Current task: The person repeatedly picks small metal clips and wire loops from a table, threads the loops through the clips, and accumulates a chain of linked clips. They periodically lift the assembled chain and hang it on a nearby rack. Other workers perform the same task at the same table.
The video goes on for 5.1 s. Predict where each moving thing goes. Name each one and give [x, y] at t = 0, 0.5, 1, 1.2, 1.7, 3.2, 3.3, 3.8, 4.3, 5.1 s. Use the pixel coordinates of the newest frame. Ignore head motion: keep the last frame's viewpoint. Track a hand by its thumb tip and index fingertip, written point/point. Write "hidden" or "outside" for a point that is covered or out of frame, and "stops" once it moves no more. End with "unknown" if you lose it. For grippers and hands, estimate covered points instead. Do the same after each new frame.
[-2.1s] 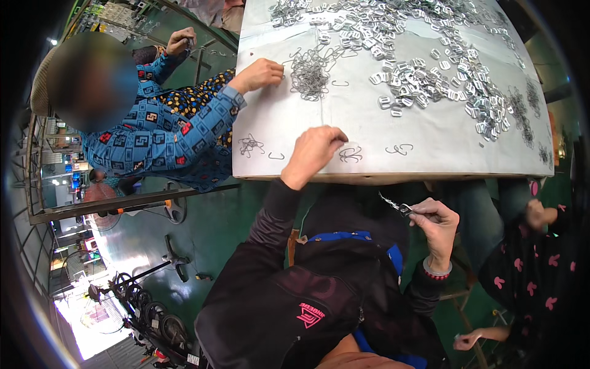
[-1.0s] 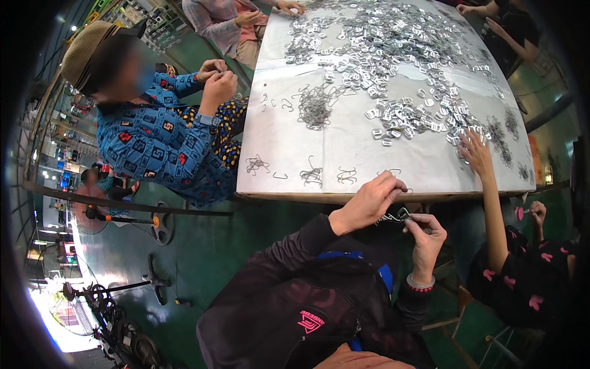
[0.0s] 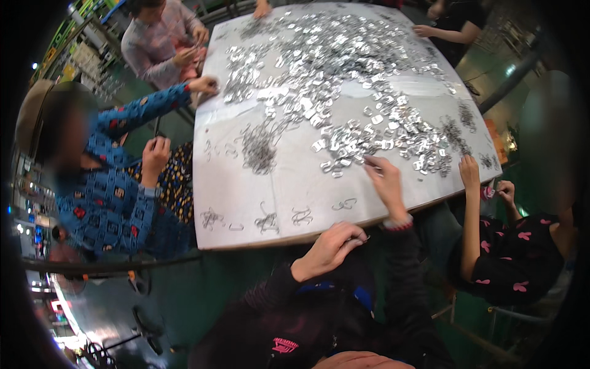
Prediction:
silver metal clip: [367, 161] [363, 184] [378, 226] [376, 226] hidden hidden hidden hidden hidden hidden
silver metal clip: hidden hidden hidden hidden hidden hidden hidden hidden [354, 160] [376, 224]
left hand: [357, 241]/[362, 237] [354, 241]/[357, 238] [366, 243]/[367, 235] [336, 213]/[335, 195] [264, 160]/[264, 156] [340, 229]/[341, 228] [356, 238]/[357, 237] [361, 238]/[361, 235] [360, 236]/[363, 231] [368, 241]/[367, 235]
right hand: [366, 167]/[366, 158] [370, 185]/[369, 176] [383, 232]/[387, 227] [381, 232]/[385, 227] [375, 233]/[377, 227] [369, 245]/[372, 236] [370, 244]/[372, 235] [369, 245]/[370, 242] [352, 163]/[356, 153] [383, 231]/[385, 223]

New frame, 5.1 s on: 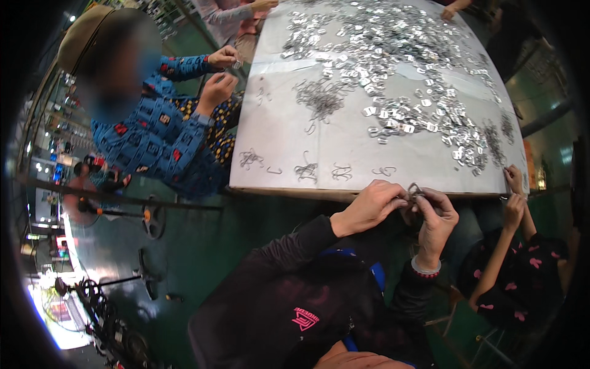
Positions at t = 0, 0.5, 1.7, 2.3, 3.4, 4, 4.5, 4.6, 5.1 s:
chain of linked metal clips: [408, 199] [402, 205] [400, 203] [407, 208] [387, 199] [410, 198] [394, 199] [392, 201] [403, 202]
silver metal clip: [414, 190] [414, 205] hidden hidden hidden hidden hidden hidden hidden
left hand: [402, 205]/[403, 200] [308, 131]/[305, 131] [309, 128]/[308, 126] [407, 202]/[410, 199] [386, 200]/[389, 196] [400, 199]/[404, 194] [358, 156]/[361, 146] [333, 131]/[335, 125] [322, 92]/[322, 90]
right hand: [418, 199]/[422, 191] [420, 212]/[425, 206] [414, 210]/[418, 206] [416, 207]/[419, 202] [407, 140]/[410, 133] [422, 198]/[423, 189] [414, 203]/[417, 196] stops

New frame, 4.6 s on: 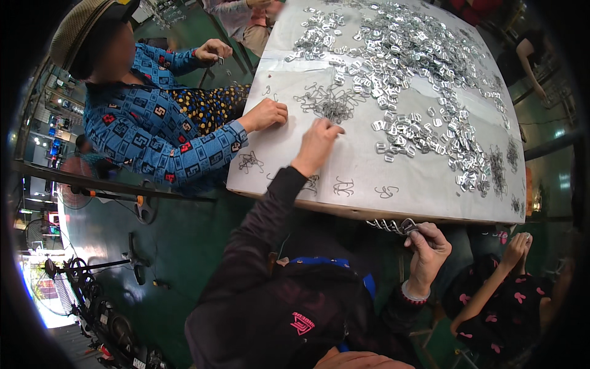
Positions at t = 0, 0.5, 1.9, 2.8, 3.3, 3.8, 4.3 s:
chain of linked metal clips: [393, 226] [403, 229] [390, 223] [405, 222] [395, 222] [396, 228] [396, 227]
silver metal clip: hidden hidden [416, 163] [409, 216] [404, 214] [406, 224] [406, 224]
left hand: [338, 142]/[342, 136] [332, 100]/[332, 97] [392, 226]/[395, 222] [395, 227]/[396, 222] [390, 228]/[392, 223] [319, 118]/[311, 117] [374, 159]/[376, 155]
right hand: [412, 233]/[417, 227] [415, 235]/[419, 229] [416, 163]/[418, 155] [412, 223]/[416, 215] [407, 223]/[412, 215] [410, 232]/[415, 226] [410, 232]/[416, 224]

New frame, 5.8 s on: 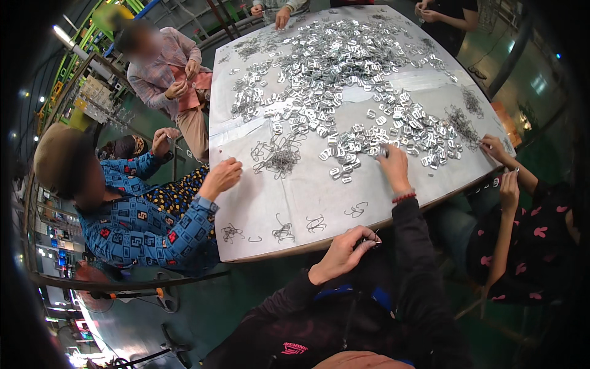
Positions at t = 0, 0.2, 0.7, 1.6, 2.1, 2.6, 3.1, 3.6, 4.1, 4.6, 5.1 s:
chain of linked metal clips: [372, 242] [375, 245] [376, 245] [365, 233] [369, 231] [382, 256] [424, 255] hidden hidden hidden hidden
silver metal clip: [383, 152] [386, 169] [387, 190] [372, 222] [374, 219] hidden hidden hidden hidden hidden hidden
left hand: [372, 243]/[374, 238] [378, 246]/[381, 241] [373, 244]/[376, 239] [317, 197]/[313, 188] [269, 173]/[267, 173] [333, 208]/[337, 204] [428, 233]/[429, 229] [475, 276]/[482, 269] [406, 218]/[410, 217] [405, 216]/[412, 215] [405, 215]/[412, 212]
right hand: [379, 156]/[383, 145] [386, 172]/[387, 155] [388, 187]/[388, 169] [381, 225]/[380, 217] [384, 224]/[382, 215] [392, 240]/[391, 227] [432, 239]/[434, 230] unknown

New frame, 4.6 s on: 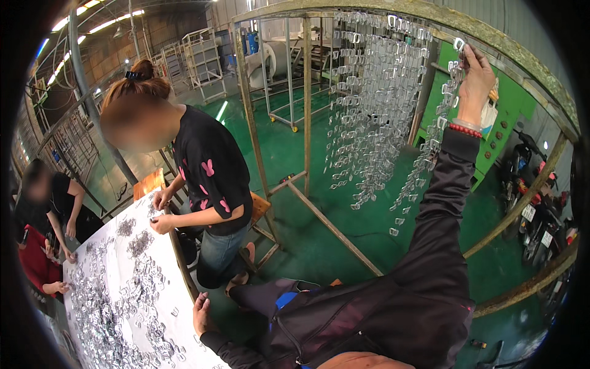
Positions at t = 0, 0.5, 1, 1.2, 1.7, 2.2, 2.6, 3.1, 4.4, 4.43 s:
short chain of linked metal clips: hidden hidden hidden hidden hidden hidden [180, 347] [192, 342] [205, 325] [205, 325]
left hand: [208, 301]/[207, 294] [206, 302]/[206, 295] [226, 305]/[224, 302] [233, 337]/[235, 345] outside outside outside [197, 346]/[194, 347] [214, 331]/[211, 333] [214, 331]/[211, 333]
right hand: [465, 47]/[467, 45] [457, 37]/[458, 32] [402, 89]/[405, 86] [253, 146]/[251, 143] [182, 160]/[180, 147] [190, 322]/[182, 325] [183, 344]/[176, 345] [194, 340]/[189, 339] [204, 321]/[199, 320] [203, 320]/[198, 319]

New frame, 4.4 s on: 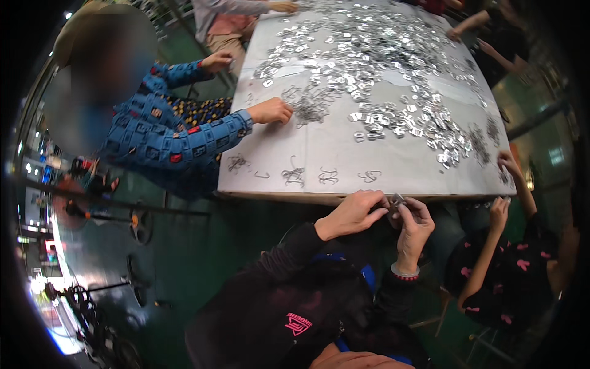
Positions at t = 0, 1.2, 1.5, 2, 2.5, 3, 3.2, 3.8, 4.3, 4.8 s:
short chain of linked metal clips: [395, 204] [389, 196] [382, 202] [384, 211] [380, 213] [391, 197] [392, 202] [390, 207] [399, 204] [398, 200]
silver metal clip: hidden hidden hidden hidden [386, 137] [394, 188] [395, 192] hidden hidden hidden
left hand: [385, 212]/[384, 205] [306, 130]/[304, 127] [363, 184]/[365, 182] [382, 208]/[383, 202] [380, 215]/[382, 211] [384, 203]/[385, 198] [386, 205]/[386, 200] [300, 116]/[293, 116] [330, 106]/[330, 105] [398, 205]/[396, 197]
right hand: [401, 205]/[404, 198] [398, 199]/[401, 192] [389, 206]/[392, 198] [383, 213]/[387, 206] [380, 134]/[386, 134] [399, 194]/[400, 186] [400, 198]/[402, 190] [402, 206]/[403, 200] [410, 204]/[411, 195] [404, 207]/[404, 196]

